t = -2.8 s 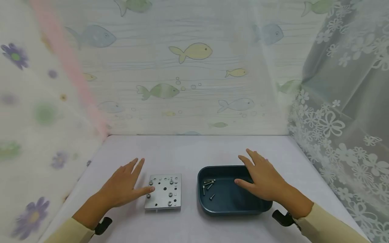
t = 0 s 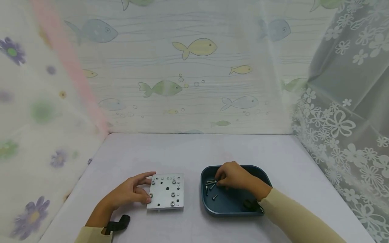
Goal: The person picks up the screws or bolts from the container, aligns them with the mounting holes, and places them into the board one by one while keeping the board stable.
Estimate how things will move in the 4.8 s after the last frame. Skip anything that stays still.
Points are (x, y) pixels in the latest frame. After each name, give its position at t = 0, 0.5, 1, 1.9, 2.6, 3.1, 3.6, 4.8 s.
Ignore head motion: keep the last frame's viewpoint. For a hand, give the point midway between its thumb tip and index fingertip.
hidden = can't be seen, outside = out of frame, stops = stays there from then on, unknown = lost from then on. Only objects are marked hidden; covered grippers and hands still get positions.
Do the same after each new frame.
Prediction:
long thick silver bolt: (211, 183) (211, 183) (212, 181) (210, 171) (198, 162) (183, 176) (175, 180) (167, 185)
right hand: (214, 183) (214, 183) (216, 181) (214, 171) (203, 163) (186, 173) (175, 178) (164, 185)

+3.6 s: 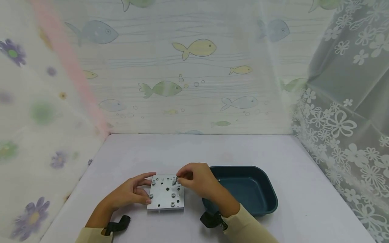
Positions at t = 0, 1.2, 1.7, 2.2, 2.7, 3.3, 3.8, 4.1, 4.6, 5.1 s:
long thick silver bolt: (175, 181) (167, 186) stops
right hand: (176, 179) (164, 186) (164, 188) (164, 187) (164, 185) (178, 182) (194, 184) (202, 185) (205, 187) (206, 190)

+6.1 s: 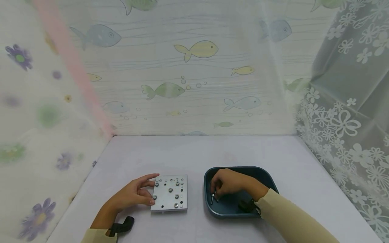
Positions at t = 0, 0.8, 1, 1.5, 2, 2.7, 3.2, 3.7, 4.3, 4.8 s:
short silver bolt: (213, 198) (212, 200) (213, 199) (214, 191) (213, 182) (207, 180) (196, 188) (188, 192) (183, 198) (182, 200)
right hand: (212, 195) (213, 197) (214, 195) (214, 189) (215, 180) (209, 178) (198, 185) (190, 190) (185, 195) (183, 198)

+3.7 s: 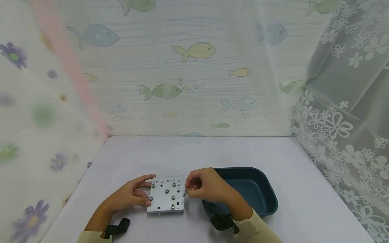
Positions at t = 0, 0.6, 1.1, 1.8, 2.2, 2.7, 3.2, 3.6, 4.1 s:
short silver bolt: (185, 193) (180, 199) (179, 201) stops
right hand: (187, 190) (182, 196) (180, 199) (176, 203) (176, 204) (175, 200) (184, 187) (193, 182) (206, 181)

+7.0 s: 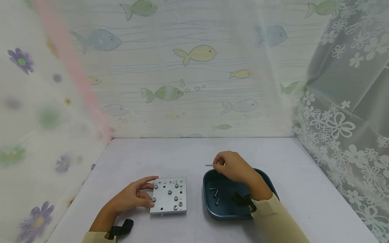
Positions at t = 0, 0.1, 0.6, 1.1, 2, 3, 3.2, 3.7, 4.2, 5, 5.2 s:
long thin silver screw: (210, 165) (207, 162) (194, 152) (184, 163) (166, 181) (163, 183) stops
right hand: (212, 167) (209, 164) (197, 154) (184, 159) (164, 178) (160, 182) (160, 182) (160, 181) (159, 182) (160, 184) (161, 185)

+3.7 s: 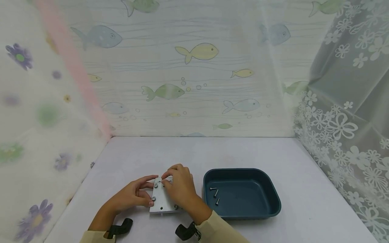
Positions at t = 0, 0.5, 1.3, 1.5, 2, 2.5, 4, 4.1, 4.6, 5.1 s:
right hand: (160, 180) (159, 181) (160, 183) (161, 184) (162, 184) (161, 181) (194, 179) (196, 179) (208, 179) (215, 189)

